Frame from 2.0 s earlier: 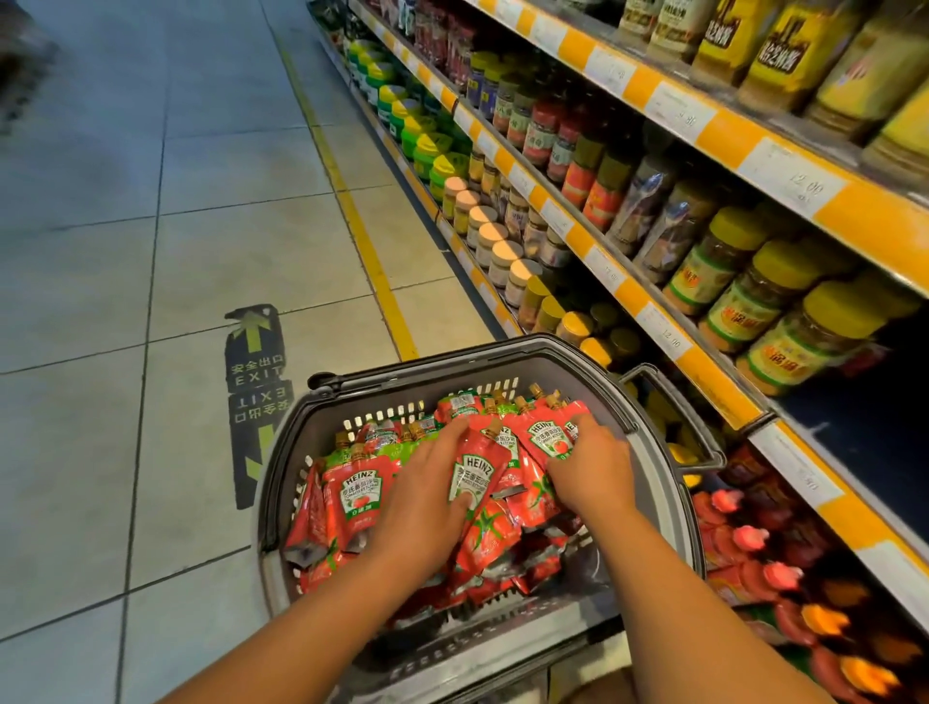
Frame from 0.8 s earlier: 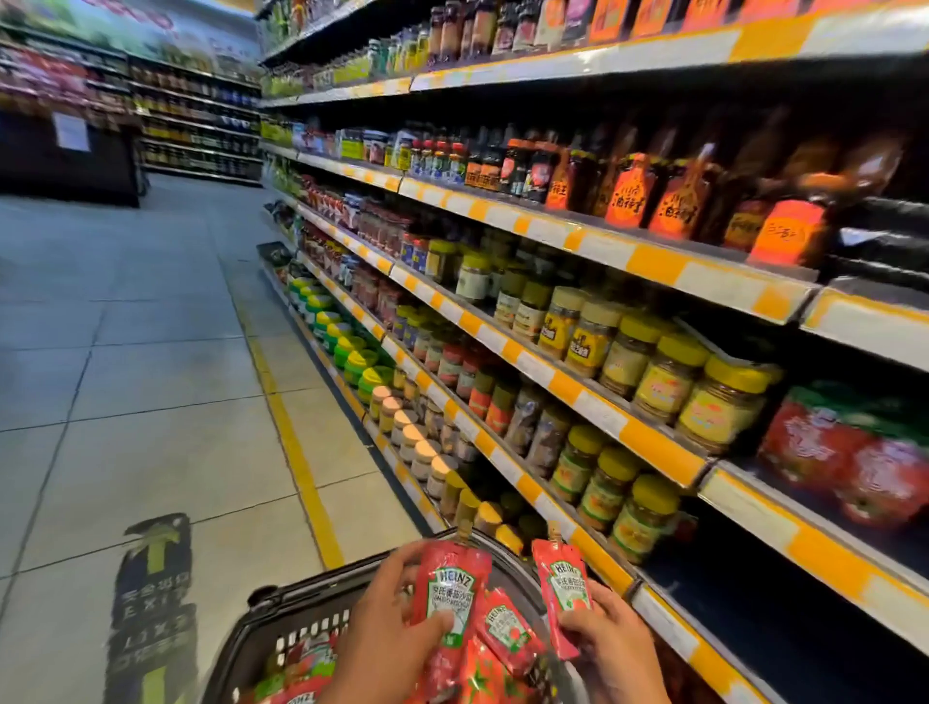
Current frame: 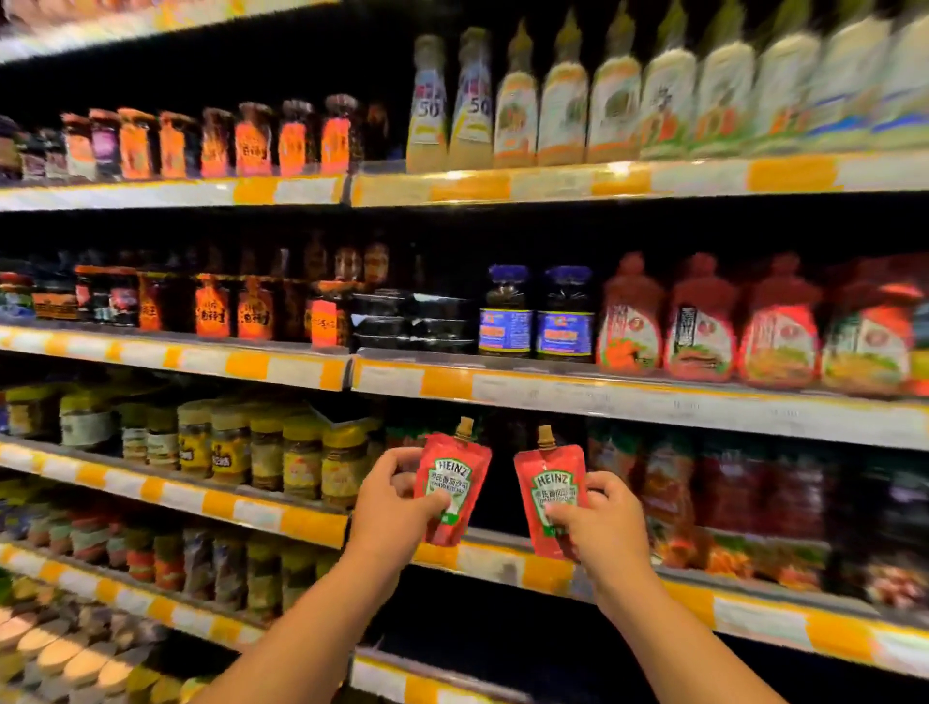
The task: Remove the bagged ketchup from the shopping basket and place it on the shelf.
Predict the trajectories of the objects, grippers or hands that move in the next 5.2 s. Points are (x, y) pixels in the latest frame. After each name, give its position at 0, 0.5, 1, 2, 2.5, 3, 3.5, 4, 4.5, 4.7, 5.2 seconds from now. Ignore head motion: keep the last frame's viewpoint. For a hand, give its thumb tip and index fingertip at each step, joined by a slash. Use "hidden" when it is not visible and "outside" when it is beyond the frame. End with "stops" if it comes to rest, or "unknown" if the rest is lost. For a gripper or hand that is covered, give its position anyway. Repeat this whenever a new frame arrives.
small red Heinz ketchup pouch: (449, 486) (466, 483) (457, 485) (526, 474) (550, 458) stops
small red Heinz ketchup pouch: (553, 496) (525, 472) (513, 439) hidden hidden hidden (508, 444) stops
left hand: (447, 503)/(428, 463) (466, 488)/(448, 464) (460, 491)/(444, 468) (526, 480)/(504, 469) (546, 468)/(539, 444) (530, 461)/(519, 434) (478, 547)/(477, 515) outside outside outside outside
right hand: (545, 517)/(565, 494) (529, 487)/(535, 483) (511, 448)/(524, 437) (545, 583)/(541, 527) (567, 623)/(552, 554) (563, 616)/(548, 549) (522, 587)/(529, 526) outside/(250, 656) outside outside outside

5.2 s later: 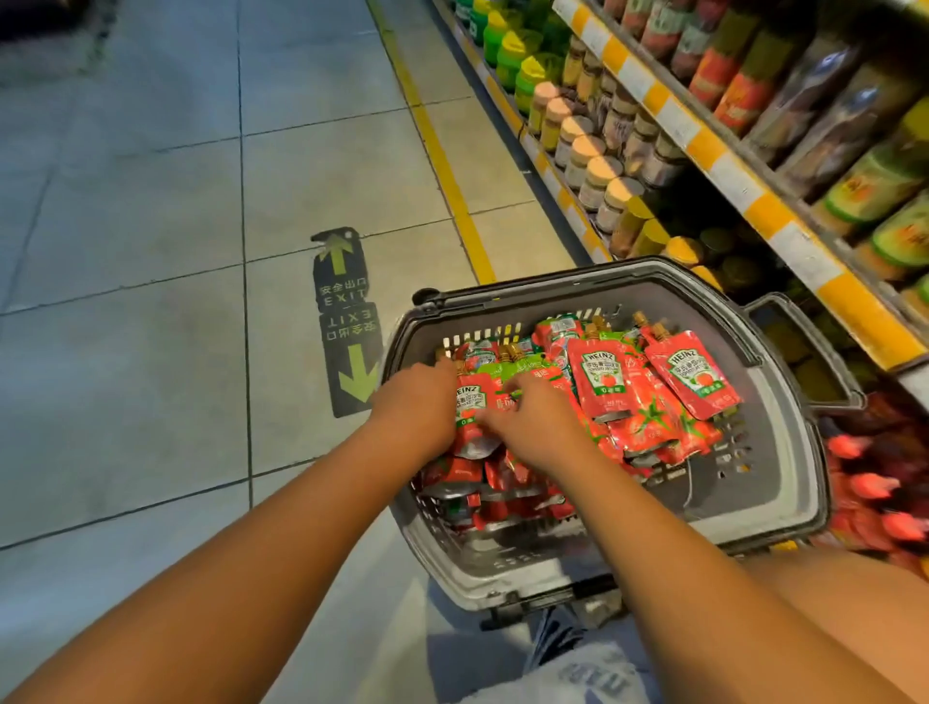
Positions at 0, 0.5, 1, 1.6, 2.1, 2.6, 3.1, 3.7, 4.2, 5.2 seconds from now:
small red Heinz ketchup pouch: (425, 412) (433, 391) (546, 310) outside hidden hidden hidden hidden hidden hidden
small red Heinz ketchup pouch: (472, 411) (490, 392) (639, 306) outside hidden hidden hidden hidden hidden hidden
left hand: (442, 411)/(439, 375) (427, 381)/(426, 336) (519, 327)/(523, 293) outside unknown
right hand: (474, 412)/(502, 391) (490, 401)/(522, 392) (624, 352)/(630, 330) outside unknown

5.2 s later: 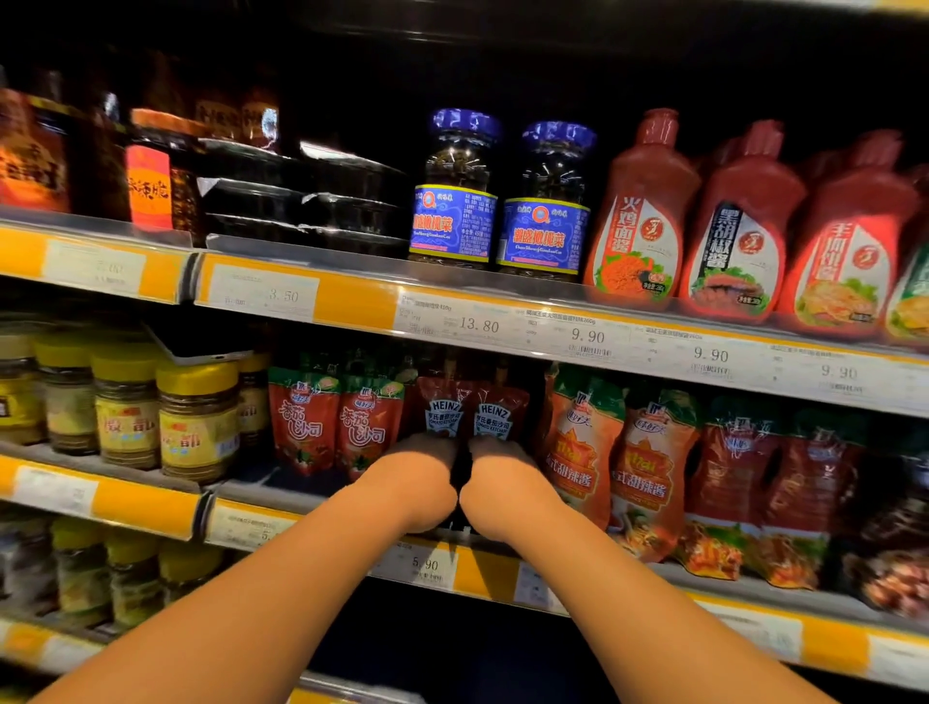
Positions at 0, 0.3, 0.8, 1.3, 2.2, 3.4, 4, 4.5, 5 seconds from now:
small red Heinz ketchup pouch: hidden hidden hidden outside outside outside outside outside (297, 550)
small red Heinz ketchup pouch: hidden hidden outside outside outside outside outside outside (489, 556)
left hand: (447, 482)/(462, 467) (409, 501)/(416, 461) outside unknown
right hand: (480, 491)/(466, 474) (475, 536)/(460, 474) outside outside outside outside outside outside (480, 566)/(502, 545)

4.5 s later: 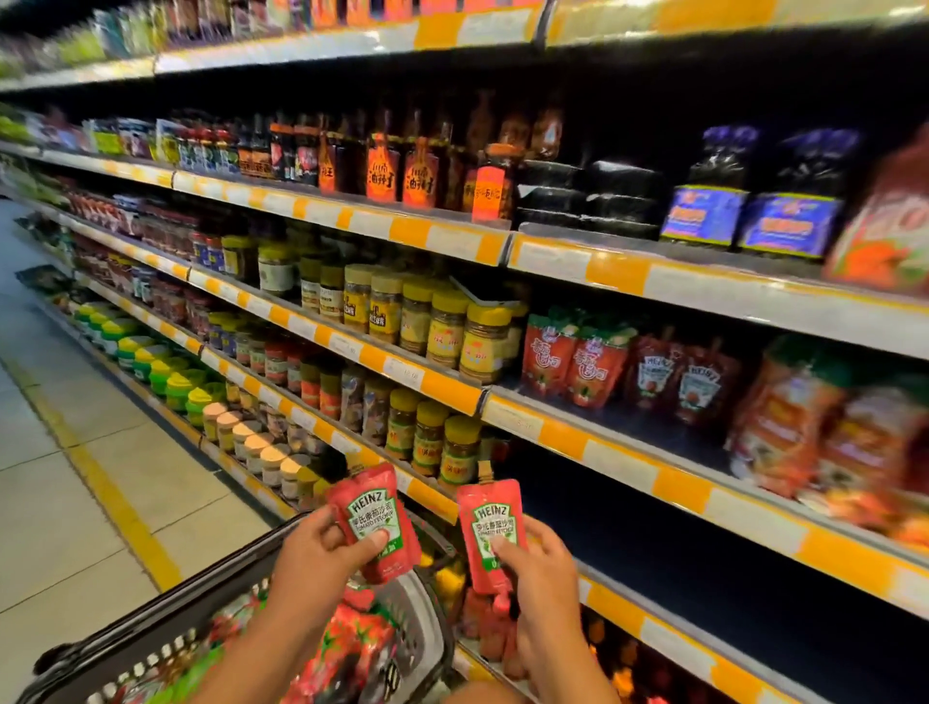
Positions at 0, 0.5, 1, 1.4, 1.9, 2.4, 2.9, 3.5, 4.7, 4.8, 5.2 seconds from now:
small red Heinz ketchup pouch: (374, 523) (568, 418) (620, 380) (625, 390) (639, 393) (642, 392) (640, 386) (645, 372) stops
small red Heinz ketchup pouch: (492, 533) (694, 456) (723, 420) (700, 413) (697, 410) (695, 411) (695, 403) (694, 387) stops
left hand: (386, 542)/(371, 509) (573, 431)/(550, 404) (619, 393)/(606, 364) (619, 397)/(598, 383) (634, 404)/(611, 388) (620, 396)/(608, 374) (652, 430)/(649, 424) (657, 416)/(649, 411) (560, 428)/(568, 403) (496, 458)/(504, 429) (255, 605)/(259, 575)
right hand: (488, 545)/(505, 526) (684, 464)/(704, 456) (711, 424)/(742, 421) (704, 424)/(725, 428) (709, 426)/(721, 424) (726, 436)/(760, 401) (665, 435)/(667, 427) (671, 432)/(669, 436) (612, 459)/(621, 418) (566, 488)/(577, 440) (382, 550)/(400, 501)

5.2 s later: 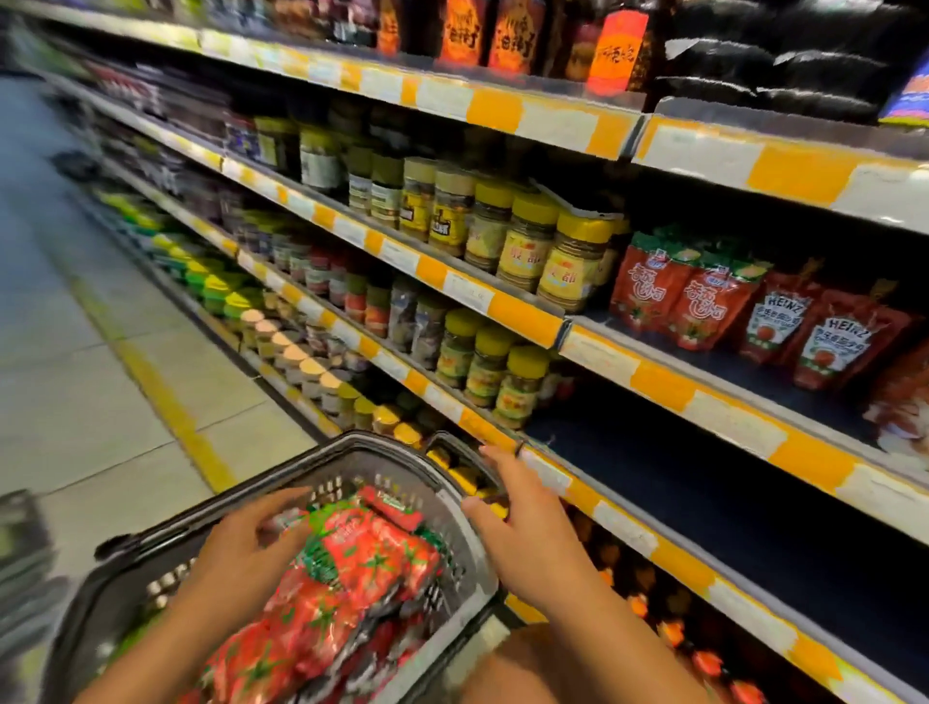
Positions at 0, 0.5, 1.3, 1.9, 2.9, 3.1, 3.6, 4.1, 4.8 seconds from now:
small red Heinz ketchup pouch: (392, 508) (392, 508) (387, 507) (379, 514) (438, 469) (465, 456) (708, 378) (803, 343) (793, 338)
large red ketchup pouch with green top: hidden hidden (175, 678) (183, 667) (226, 590) (289, 556) (474, 467) (619, 391) (721, 393)
left hand: (319, 528)/(321, 496) (184, 627)/(194, 597) (183, 665)/(158, 620) (205, 645)/(143, 590) (233, 563)/(195, 548) (294, 531)/(270, 510) (471, 458)/(440, 409) (624, 372)/(589, 320) (733, 383)/(708, 347)
right hand: (461, 489)/(478, 436) (364, 519)/(365, 496) (390, 538)/(397, 502) (379, 529)/(394, 507) (439, 474)/(443, 465) (459, 467)/(471, 456) (699, 391)/(719, 372) (787, 349)/(819, 347) (846, 364)/(878, 341)

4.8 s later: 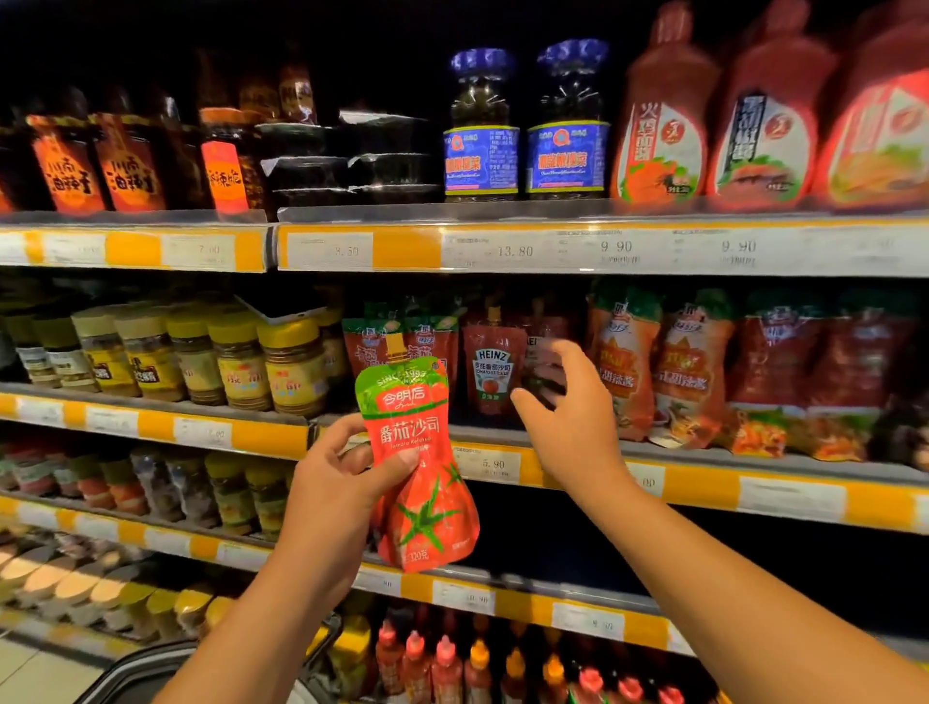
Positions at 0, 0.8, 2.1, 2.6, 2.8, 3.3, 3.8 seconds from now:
large red ketchup pouch with green top: (417, 464) (542, 619) outside (497, 684) outside outside outside
large red ketchup pouch with green top: hidden hidden outside outside (406, 693) outside (815, 641)
left hand: (417, 454)/(395, 424) (379, 600)/(383, 582) outside outside outside/(385, 671) outside/(700, 692) (855, 647)/(843, 638)
right hand: (515, 386)/(529, 358) (538, 670)/(543, 615) outside outside/(492, 681) outside/(621, 701) outside outside

